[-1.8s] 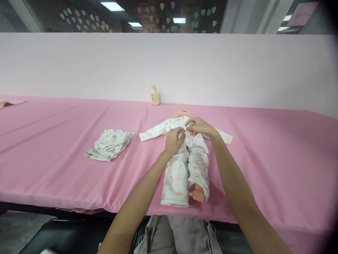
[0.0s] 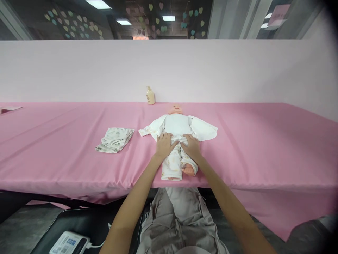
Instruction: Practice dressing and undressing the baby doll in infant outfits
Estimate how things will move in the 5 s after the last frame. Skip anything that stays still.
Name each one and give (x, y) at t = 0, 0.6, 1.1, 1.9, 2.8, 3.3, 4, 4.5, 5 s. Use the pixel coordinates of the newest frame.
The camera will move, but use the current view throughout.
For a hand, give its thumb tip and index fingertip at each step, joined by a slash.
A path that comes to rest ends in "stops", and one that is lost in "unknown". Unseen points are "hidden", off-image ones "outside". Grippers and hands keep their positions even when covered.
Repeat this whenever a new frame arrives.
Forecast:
white patterned baby pants: (177, 157) (177, 158) (177, 160) (182, 166) (187, 198) (190, 210) (199, 244) outside outside
left hand: (178, 142)/(172, 137) (176, 144)/(174, 144) (180, 155)/(175, 147) (181, 180)/(174, 156) (181, 204)/(187, 196) unknown
right hand: (182, 142)/(182, 136) (183, 144)/(183, 142) (185, 153)/(184, 146) (186, 173)/(193, 152) (197, 204)/(189, 196) unknown

